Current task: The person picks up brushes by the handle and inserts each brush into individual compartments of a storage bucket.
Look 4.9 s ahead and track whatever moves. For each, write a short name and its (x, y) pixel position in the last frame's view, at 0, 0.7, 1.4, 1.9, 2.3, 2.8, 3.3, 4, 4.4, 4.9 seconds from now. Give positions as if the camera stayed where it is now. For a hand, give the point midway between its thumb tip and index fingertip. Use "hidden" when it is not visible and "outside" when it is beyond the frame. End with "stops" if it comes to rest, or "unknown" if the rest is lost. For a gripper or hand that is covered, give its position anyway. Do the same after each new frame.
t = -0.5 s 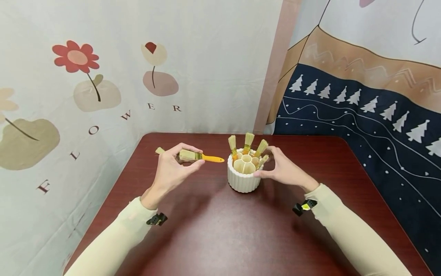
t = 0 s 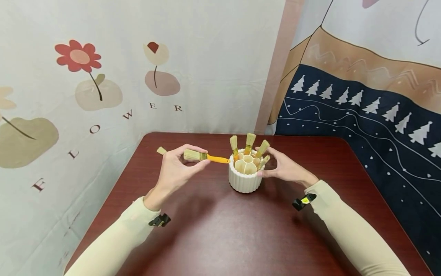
small brush with yellow handle: (205, 157) (213, 158) (224, 158) (228, 155) (231, 157) stops
left hand: (201, 158) (209, 159) (219, 156) (224, 156) (228, 160) (227, 161) (224, 160) (210, 162) (194, 160) (177, 159)

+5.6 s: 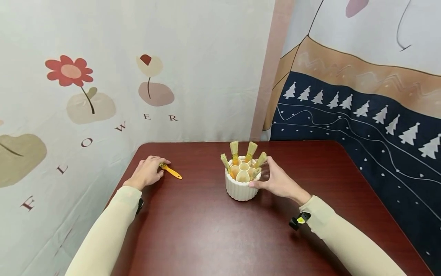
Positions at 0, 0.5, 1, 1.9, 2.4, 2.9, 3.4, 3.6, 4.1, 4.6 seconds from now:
small brush with yellow handle: (167, 168) (168, 169) (166, 167) (178, 157) (187, 155) (187, 156) (189, 157) (191, 156) (196, 159) (202, 159)
left hand: (159, 168) (158, 170) (157, 169) (167, 160) (175, 160) (179, 159) (183, 159) (185, 160) (190, 161) (194, 161)

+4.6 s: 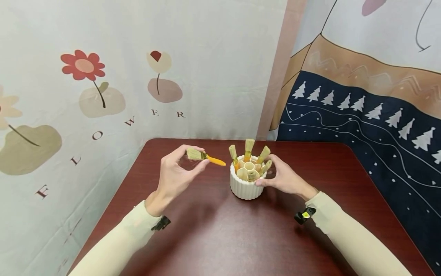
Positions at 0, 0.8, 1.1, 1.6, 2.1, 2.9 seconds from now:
small brush with yellow handle: (206, 157) (221, 160) (227, 163) (230, 163) (232, 165) (234, 168)
left hand: (200, 158) (215, 160) (221, 162) (225, 163) (228, 166) (227, 167)

